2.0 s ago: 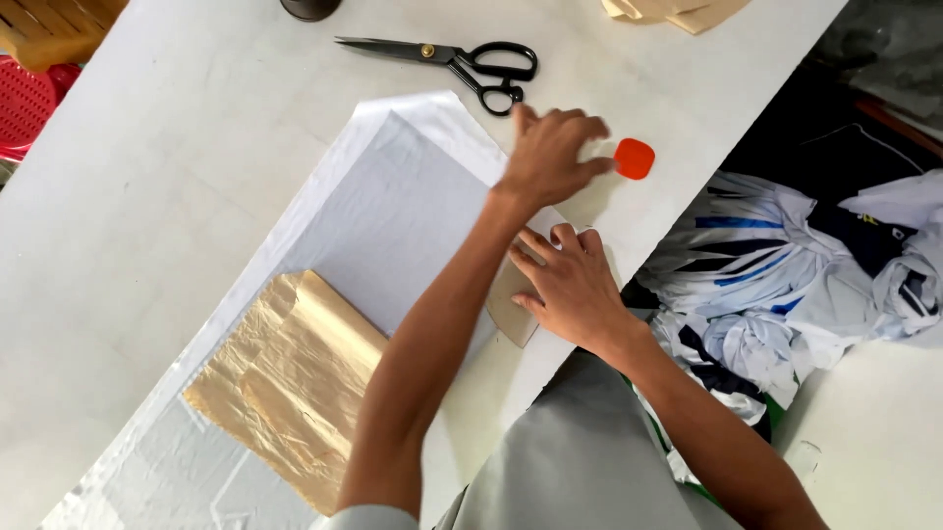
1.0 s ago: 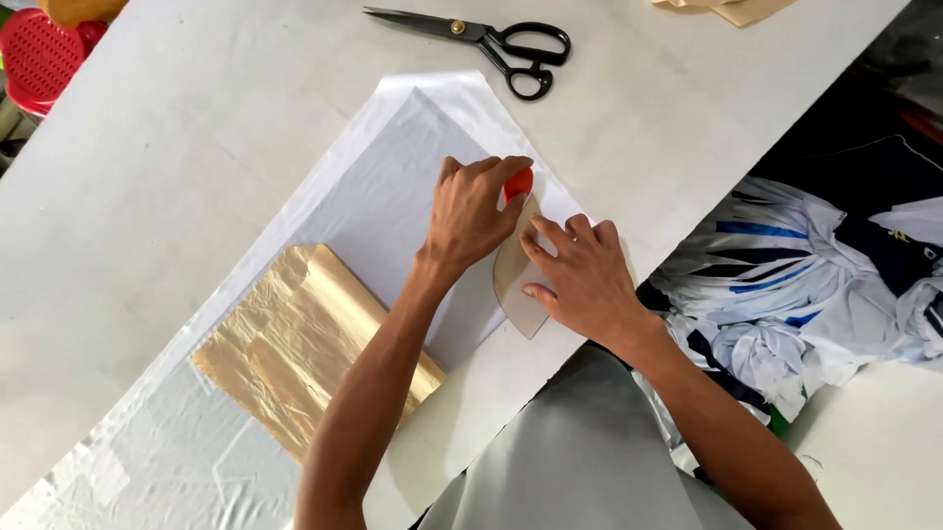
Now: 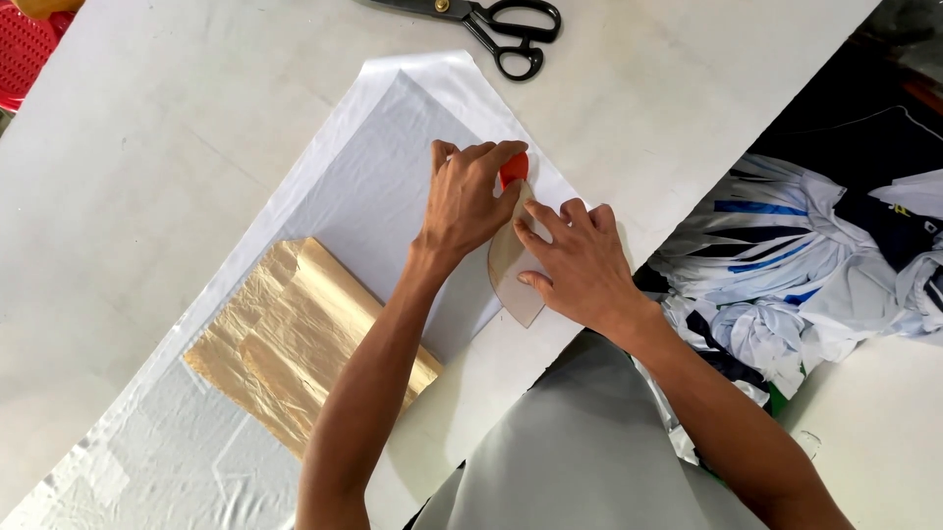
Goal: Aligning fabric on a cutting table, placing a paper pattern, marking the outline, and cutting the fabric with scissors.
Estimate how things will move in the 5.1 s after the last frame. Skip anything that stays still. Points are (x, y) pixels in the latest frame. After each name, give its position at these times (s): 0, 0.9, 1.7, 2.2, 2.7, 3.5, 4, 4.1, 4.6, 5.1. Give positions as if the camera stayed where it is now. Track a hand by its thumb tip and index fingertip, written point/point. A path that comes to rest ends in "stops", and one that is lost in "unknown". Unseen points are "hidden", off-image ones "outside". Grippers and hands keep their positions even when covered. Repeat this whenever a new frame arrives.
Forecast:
red tailor's chalk: (513, 168) (482, 237) (479, 289) (475, 287) (476, 281) (519, 372) (510, 412) (507, 423) (430, 459) (423, 440)
curved tan template: (520, 259) (520, 259) (520, 259) (520, 259) (520, 259) (520, 259) (539, 256) (564, 246) (610, 221) (610, 221)
left hand: (512, 186)/(522, 153) (489, 248)/(487, 219) (494, 293)/(472, 272) (491, 297)/(466, 274) (489, 287)/(470, 264) (532, 381)/(511, 350) (506, 420)/(513, 393) (502, 434)/(509, 403) (431, 473)/(400, 466) (324, 471)/(308, 452)
right hand: (522, 274)/(518, 229) (525, 277)/(520, 232) (528, 275)/(521, 233) (526, 276)/(520, 232) (530, 275)/(523, 234) (532, 276)/(525, 234) (551, 297)/(595, 269) (573, 283)/(600, 272) (438, 468)/(423, 415) (407, 448)/(381, 461)

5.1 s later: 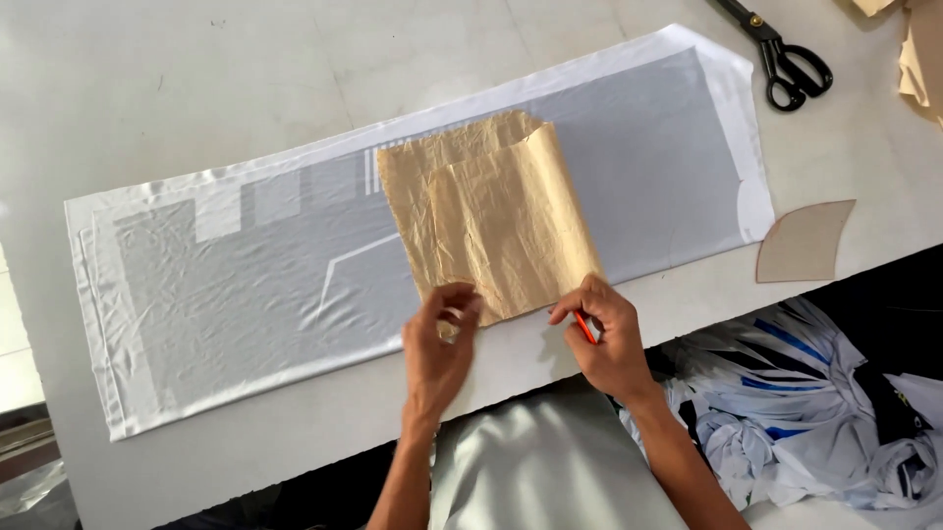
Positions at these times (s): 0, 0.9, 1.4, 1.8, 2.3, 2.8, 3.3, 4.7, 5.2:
red tailor's chalk: (585, 327) (700, 300) (696, 283) stops
black ring weight: hidden outside outside outside outside (609, 74) (524, 241) stops
left hand: (486, 306)/(477, 283) (450, 280)/(437, 279) (458, 271)/(449, 283) (357, 380)/(379, 391) (357, 370)/(386, 379) (366, 362)/(391, 382) (401, 334)/(398, 352) (530, 304)/(527, 309) (704, 291)/(702, 273)
right hand: (564, 328)/(544, 323) (691, 285)/(692, 274) (757, 103)/(771, 85) outside unknown

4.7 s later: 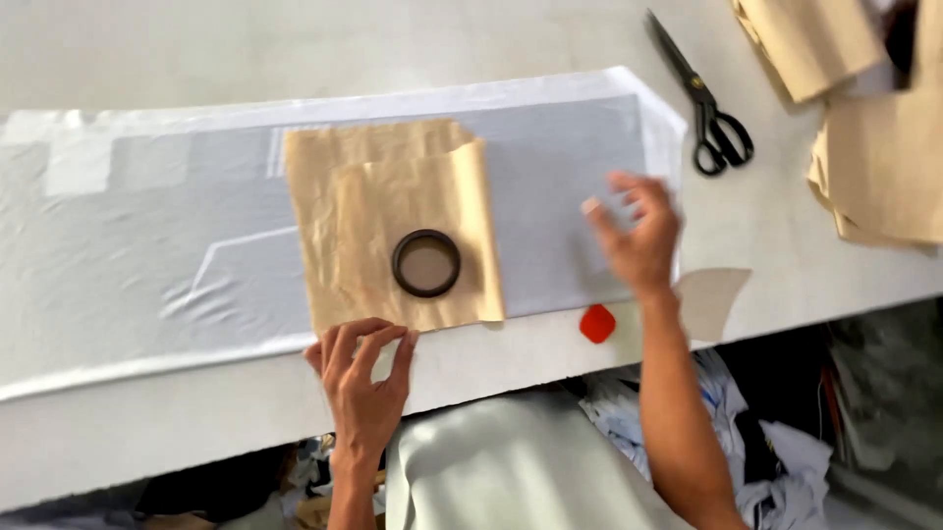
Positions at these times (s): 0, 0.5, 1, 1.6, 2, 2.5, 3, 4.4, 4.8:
red tailor's chalk: (597, 322) (597, 322) (615, 355) (752, 226) (744, 231) (744, 231) hidden hidden hidden
black tailor's scissors: (703, 97) (716, 104) (853, 210) (670, 434) (602, 397) (590, 373) (593, 375) (592, 384) (592, 385)
left hand: (413, 328)/(407, 333) (592, 337)/(594, 319) (622, 355)/(633, 358) (745, 244)/(760, 232) (579, 266)/(582, 245) (545, 293)/(548, 262) stops
right hand: (587, 209)/(604, 176) (700, 154)/(713, 137) (761, 262)/(779, 213) (607, 497)/(618, 445) (556, 471)/(562, 426) (546, 448)/(566, 408) (554, 457)/(571, 416) (558, 474)/(575, 427) (557, 473)/(573, 428)

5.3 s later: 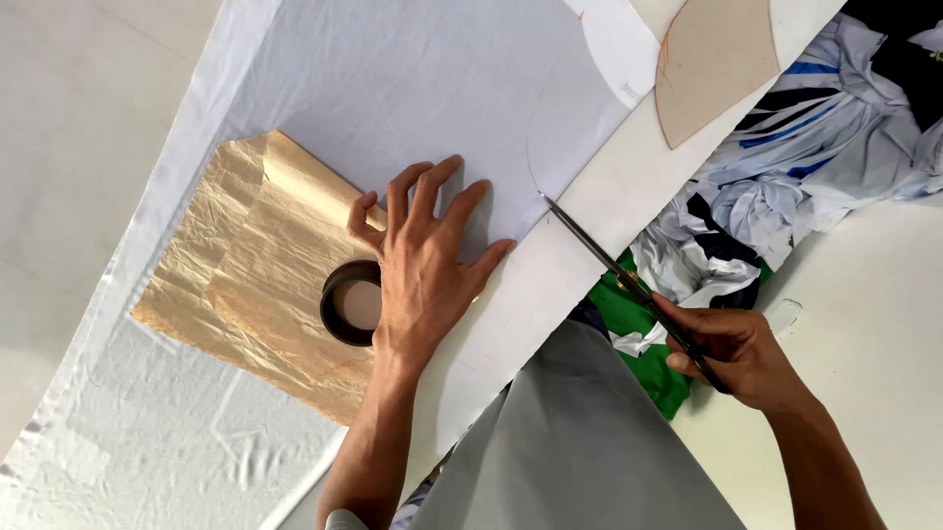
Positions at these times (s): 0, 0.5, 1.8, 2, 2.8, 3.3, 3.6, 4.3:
black tailor's scissors: (634, 289) (629, 292) (598, 302) (593, 302) (584, 300) (570, 295) (559, 286) (545, 281)
right hand: (668, 360)/(656, 297) (662, 368)/(654, 305) (610, 375)/(615, 315) (601, 379)/(610, 314) (586, 373)/(596, 311) (567, 367)/(581, 306) (552, 359)/(569, 301) (534, 355)/(551, 298)

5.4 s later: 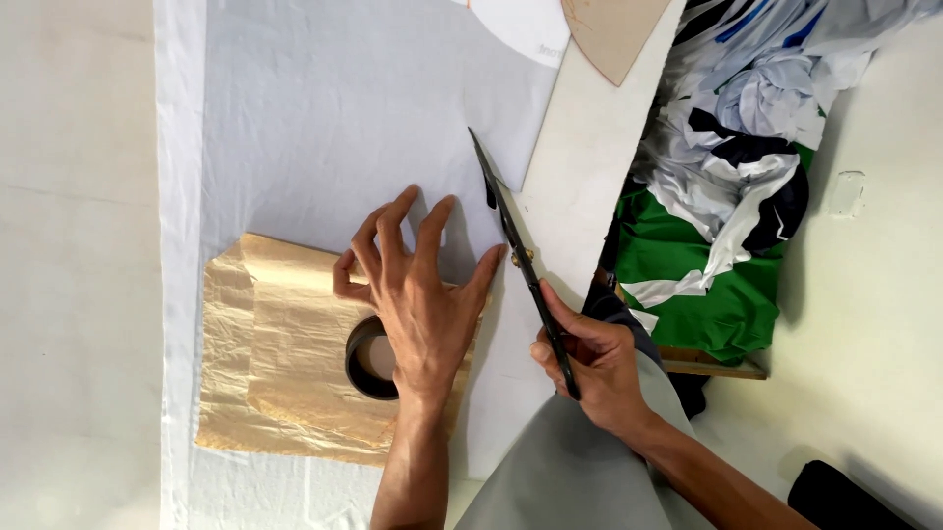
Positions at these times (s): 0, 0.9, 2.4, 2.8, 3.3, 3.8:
black tailor's scissors: (526, 265) (526, 268) outside outside outside outside
curved tan template: (614, 28) (614, 28) outside outside stops
left hand: (502, 241)/(455, 206) (506, 241)/(460, 206) outside (613, 1)/(565, 20) (587, 7)/(549, 50) (572, 22)/(548, 50)
right hand: (535, 349)/(542, 283) (540, 350)/(544, 282) outside outside outside outside

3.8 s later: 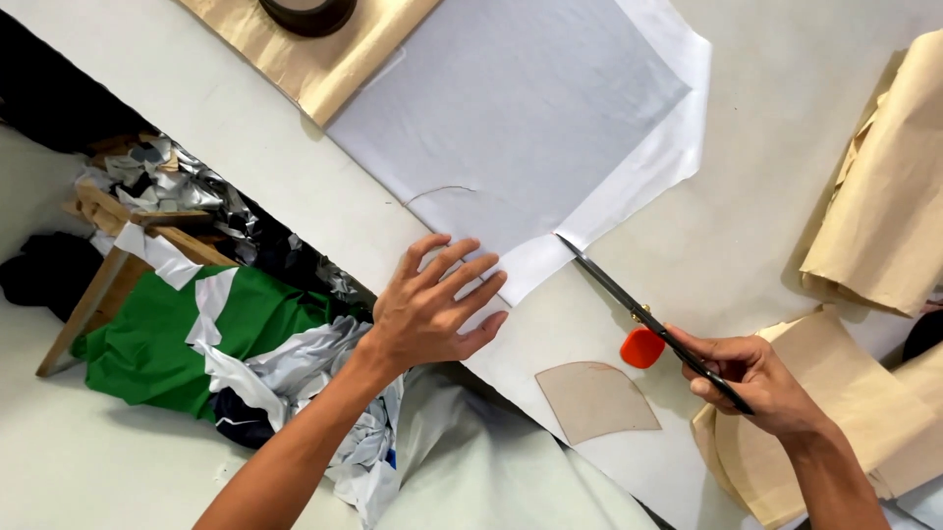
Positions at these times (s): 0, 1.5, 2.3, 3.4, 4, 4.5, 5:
black tailor's scissors: (654, 325) (633, 281) (613, 260) (618, 234) (624, 241) (593, 355) (551, 349)
small gray-white fabric piece: hidden (475, 244) (471, 234) (471, 233) (463, 246) (427, 305) hidden
left hand: (507, 303)/(500, 280) (489, 290)/(481, 271) (479, 284)/(475, 266) (474, 284)/(472, 268) (474, 289)/(471, 277) (424, 325)/(430, 329) (247, 75)/(244, 55)
right hand: (692, 386)/(666, 329) (685, 336)/(651, 279) (666, 311)/(629, 259) (680, 282)/(636, 230) (684, 297)/(647, 243) (620, 421)/(612, 361) (536, 408)/(567, 353)

